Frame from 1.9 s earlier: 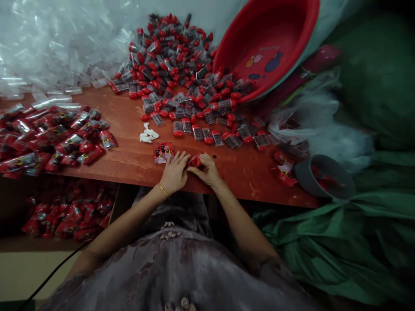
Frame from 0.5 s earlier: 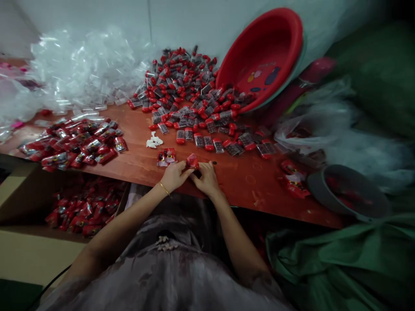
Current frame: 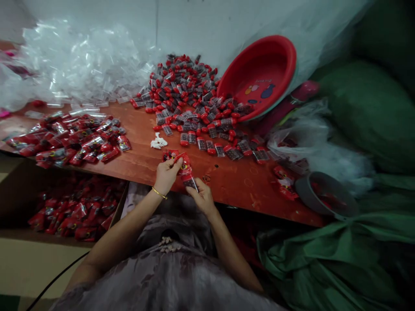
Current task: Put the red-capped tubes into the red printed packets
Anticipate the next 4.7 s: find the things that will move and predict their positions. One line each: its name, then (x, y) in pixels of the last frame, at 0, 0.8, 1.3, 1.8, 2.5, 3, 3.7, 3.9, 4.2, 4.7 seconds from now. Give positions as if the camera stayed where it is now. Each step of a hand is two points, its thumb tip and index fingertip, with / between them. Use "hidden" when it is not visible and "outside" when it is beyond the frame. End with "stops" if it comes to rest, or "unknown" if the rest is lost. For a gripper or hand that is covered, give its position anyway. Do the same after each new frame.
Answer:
red printed packet: (184, 167) (181, 161) (196, 176) (200, 182) (200, 182) (189, 162) (182, 165) (182, 164) (186, 162) (187, 164)
red-capped tube: (190, 181) (200, 171) (199, 171) (205, 176) (203, 172) (202, 169) (210, 180) (212, 181) (204, 180) (191, 179)
left hand: (183, 158)/(184, 164) (182, 154)/(182, 159) (196, 177)/(198, 181) (198, 181)/(204, 184) (199, 180)/(202, 184) (192, 158)/(192, 161) (182, 157)/(181, 164) (182, 156)/(180, 164) (185, 156)/(182, 162) (184, 159)/(184, 166)
right hand: (187, 187)/(188, 189) (197, 175)/(197, 173) (199, 177)/(197, 170) (223, 158)/(217, 151) (201, 166)/(197, 163) (201, 166)/(197, 166) (211, 180)/(208, 171) (210, 182)/(213, 178) (209, 177)/(207, 179) (196, 177)/(193, 179)

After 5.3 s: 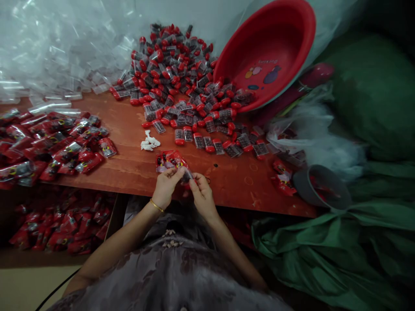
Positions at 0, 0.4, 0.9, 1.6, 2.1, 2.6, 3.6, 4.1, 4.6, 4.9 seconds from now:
red printed packet: (184, 170) (185, 168) (185, 176) (79, 162) (71, 160) stops
red-capped tube: (186, 182) (187, 182) (187, 178) (80, 162) hidden hidden hidden hidden hidden hidden
red printed packet: hidden hidden hidden hidden hidden hidden (171, 161) (180, 162) stops
red-capped tube: (180, 136) (180, 136) (180, 136) (180, 136) (180, 136) (193, 148) (206, 154) stops
red-capped tube: (188, 134) (188, 134) (188, 134) (188, 134) (188, 134) (202, 147) (209, 149) stops
left hand: (187, 170)/(186, 172) (192, 172)/(190, 182) (193, 179)/(193, 187) (65, 162)/(78, 159) (112, 146)/(117, 150) (131, 153)/(127, 142) (169, 160)/(171, 157) (180, 163)/(178, 152) (184, 166)/(183, 167) (186, 167)/(185, 164)
right hand: (191, 179)/(188, 178) (192, 182)/(191, 178) (190, 184)/(189, 178) (193, 166)/(191, 163) (182, 153)/(182, 144) (189, 161)/(188, 152) (198, 165)/(198, 158) (188, 160)/(182, 160) (188, 166)/(182, 167) (189, 164)/(183, 172)

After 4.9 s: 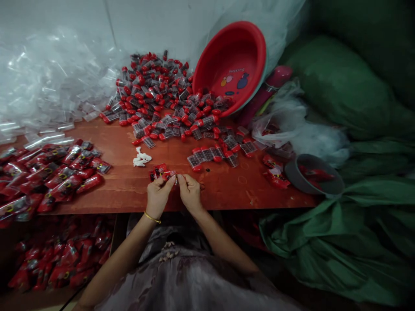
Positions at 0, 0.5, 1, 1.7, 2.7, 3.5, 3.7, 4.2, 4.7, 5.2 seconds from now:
red printed packet: (170, 176) (168, 176) (164, 179) (170, 181) (166, 175) (161, 180) (119, 169) (88, 186) stops
red-capped tube: (193, 162) (194, 164) (190, 178) (185, 188) (178, 183) (163, 182) (118, 170) hidden hidden hidden
red-capped tube: (200, 155) (200, 155) (200, 155) (200, 155) (200, 155) (200, 155) (200, 155) (195, 171) (196, 172) (197, 174)
left hand: (176, 177)/(175, 175) (167, 173)/(166, 176) (162, 174)/(163, 176) (168, 176)/(166, 180) (177, 176)/(178, 177) (169, 179)/(170, 182) (127, 169)/(132, 171) (166, 177)/(166, 169) (166, 175)/(165, 168) (170, 173)/(171, 165)
right hand: (179, 175)/(176, 183) (199, 167)/(188, 160) (191, 183)/(191, 175) (186, 194)/(185, 182) (176, 187)/(177, 175) (165, 184)/(171, 187) (176, 167)/(180, 160) (191, 180)/(193, 170) (177, 182)/(177, 175) (176, 174)/(174, 171)

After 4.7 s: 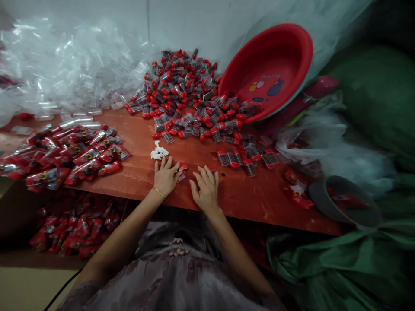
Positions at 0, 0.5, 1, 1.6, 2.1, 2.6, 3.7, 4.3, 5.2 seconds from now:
red printed packet: (180, 170) (187, 167) (192, 166) (189, 171) (189, 170) (195, 176) (196, 169) (196, 177) (193, 173)
red-capped tube: (212, 174) (214, 176) (214, 176) (214, 176) (213, 188) (204, 196) (207, 184) stops
right hand: (192, 180)/(192, 173) (193, 172)/(190, 169) (199, 169)/(195, 171) (199, 172)/(194, 176) (211, 190)/(208, 190) (204, 194)/(201, 201) (203, 186)/(200, 187) stops

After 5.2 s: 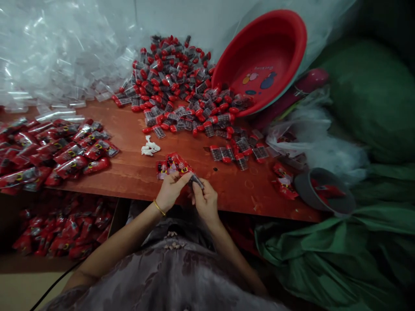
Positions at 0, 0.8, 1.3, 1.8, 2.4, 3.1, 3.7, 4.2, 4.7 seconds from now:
red printed packet: (184, 169) (188, 165) (177, 161) (187, 184) (180, 176) (178, 180) (184, 182) (186, 178) (184, 177)
red-capped tube: (196, 181) (197, 180) (201, 173) (210, 167) (216, 172) (222, 177) (217, 183) (203, 188) (199, 188)
left hand: (192, 174)/(192, 177) (190, 168)/(189, 176) (179, 155)/(178, 159) (191, 187)/(187, 186) (180, 174)/(177, 174) (178, 174)/(180, 181) (185, 176)/(182, 181) (183, 174)/(182, 175) (181, 174)/(182, 173)
right hand: (194, 183)/(191, 183) (196, 181)/(192, 183) (201, 178)/(199, 177) (195, 184)/(190, 184) (204, 171)/(193, 162) (228, 176)/(212, 170) (219, 188)/(220, 181) (203, 191)/(205, 188) (200, 190)/(202, 188)

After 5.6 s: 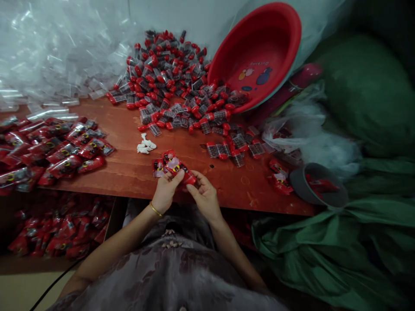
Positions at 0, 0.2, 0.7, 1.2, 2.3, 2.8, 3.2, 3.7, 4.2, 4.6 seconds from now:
red printed packet: (182, 174) (183, 176) (154, 167) hidden hidden hidden hidden hidden hidden hidden
red-capped tube: (188, 178) (186, 178) (153, 167) hidden hidden hidden hidden hidden hidden hidden
red-capped tube: (154, 130) (154, 130) (154, 130) (154, 130) (154, 130) (154, 135) (200, 160) (190, 194) (185, 182) (197, 193)
heap of filled red packets: (51, 152) (51, 152) (51, 152) (33, 157) (18, 166) (71, 228) stops
left hand: (186, 172)/(185, 175) (186, 174)/(186, 179) (158, 170)/(160, 170) (96, 144)/(78, 131) unknown
right hand: (187, 184)/(188, 176) (188, 185)/(189, 174) (181, 182)/(180, 175) (183, 185)/(180, 181) (43, 211)/(57, 195) (159, 131)/(156, 131) (195, 160)/(192, 156) (188, 203)/(192, 193) (192, 185)/(189, 180) (188, 202)/(185, 180)

